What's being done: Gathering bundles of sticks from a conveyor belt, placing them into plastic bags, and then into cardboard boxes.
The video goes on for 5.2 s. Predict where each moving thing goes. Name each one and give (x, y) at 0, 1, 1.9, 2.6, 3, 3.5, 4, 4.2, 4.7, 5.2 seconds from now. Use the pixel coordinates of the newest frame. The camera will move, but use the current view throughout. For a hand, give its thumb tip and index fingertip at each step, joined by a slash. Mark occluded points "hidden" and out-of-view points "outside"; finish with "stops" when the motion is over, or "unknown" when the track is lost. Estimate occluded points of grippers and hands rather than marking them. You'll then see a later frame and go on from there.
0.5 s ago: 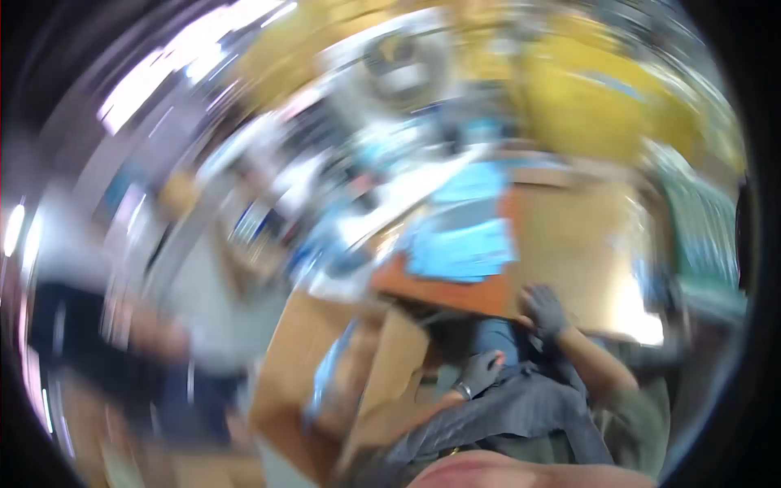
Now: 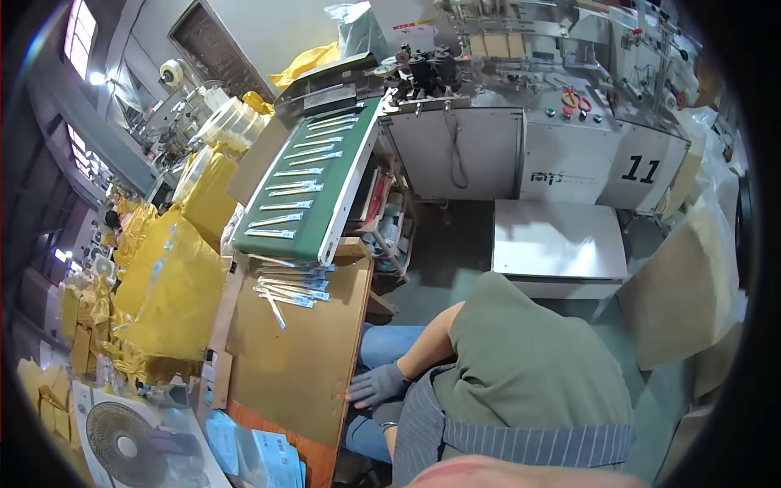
bundle of wrapped wooden sticks: (292, 288) (282, 287) (281, 337) (281, 332) (281, 332) (281, 332) (281, 332) (283, 331) (288, 346) (288, 346)
left hand: (423, 390)/(420, 385) (306, 411)/(303, 410) (277, 363)/(270, 364) (313, 390)/(301, 396) (310, 384)/(297, 392) (303, 380)/(292, 390) (290, 382)/(276, 389) (289, 371)/(274, 376) (287, 378)/(274, 384) (294, 377)/(275, 383)
right hand: (372, 401)/(357, 404) (310, 326)/(294, 301) (326, 366)/(319, 359) (338, 393)/(322, 392) (336, 394)/(322, 389) (334, 391)/(319, 390) (270, 290)/(281, 269) (276, 323)/(286, 304) (296, 189)/(304, 168) (332, 147)/(341, 132)

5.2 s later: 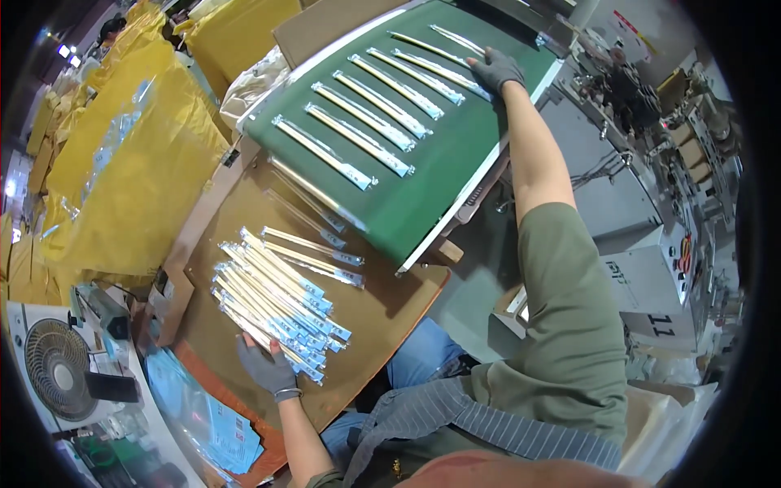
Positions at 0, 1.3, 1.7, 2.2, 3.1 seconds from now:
bundle of wrapped wooden sticks: (277, 305) (275, 323) (220, 367) (351, 449) (359, 446)
blue and clear plastic bag: (217, 427) (217, 427) (217, 427) (217, 427) (201, 414)
left hand: (272, 340)/(243, 333) (231, 311)/(246, 291) (259, 387)/(223, 356) (312, 454)/(351, 410) (219, 425)/(218, 427)
right hand: (469, 61)/(490, 50) (251, 313)/(266, 284) (241, 388)/(206, 317) (299, 449)/(284, 440) (304, 431)/(306, 429)

